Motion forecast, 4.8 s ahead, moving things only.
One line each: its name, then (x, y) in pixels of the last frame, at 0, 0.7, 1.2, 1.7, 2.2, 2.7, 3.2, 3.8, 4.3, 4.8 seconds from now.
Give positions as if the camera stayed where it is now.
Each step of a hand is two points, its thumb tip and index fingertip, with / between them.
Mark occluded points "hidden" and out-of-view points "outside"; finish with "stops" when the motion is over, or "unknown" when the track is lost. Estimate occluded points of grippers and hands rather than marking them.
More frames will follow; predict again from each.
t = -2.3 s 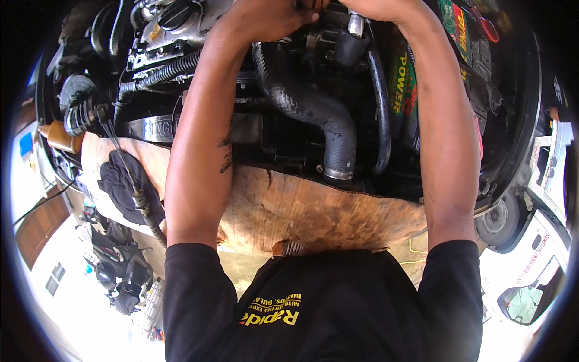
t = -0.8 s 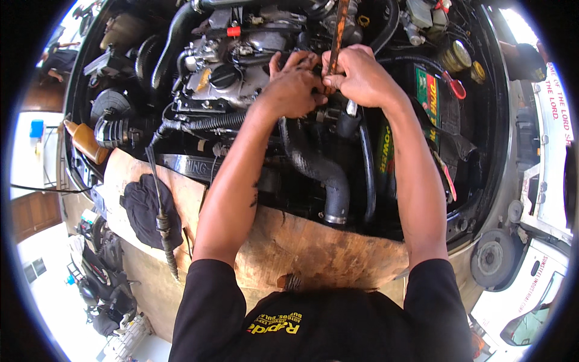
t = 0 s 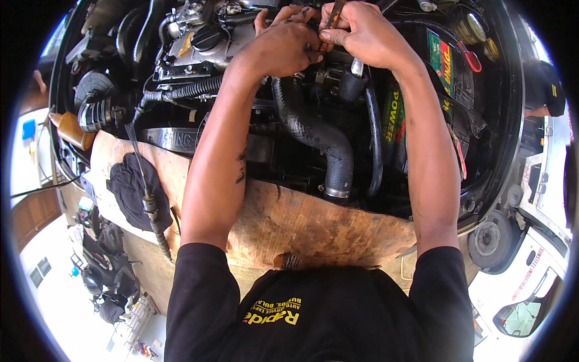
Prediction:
rusty orange hacksaw blade: (336, 14) (335, 15) (334, 18) (333, 21) outside outside outside (361, 2) outside (412, 28)
left hand: (311, 62)/(316, 50) (312, 61)/(319, 50) (311, 62)/(320, 52) (314, 61)/(321, 53) (318, 37)/(322, 27) (299, 22)/(302, 7) (304, 25)/(305, 15) (307, 23)/(310, 14) (302, 24)/(302, 19) (304, 21)/(305, 10)
right hand: (326, 35)/(331, 30) (327, 34)/(332, 30) (327, 34)/(331, 31) (328, 33)/(333, 33) (358, 17)/(364, 16) (339, 19)/(342, 16) (339, 20)/(342, 19) (349, 31)/(346, 22) (340, 27)/(330, 20) (347, 41)/(352, 38)

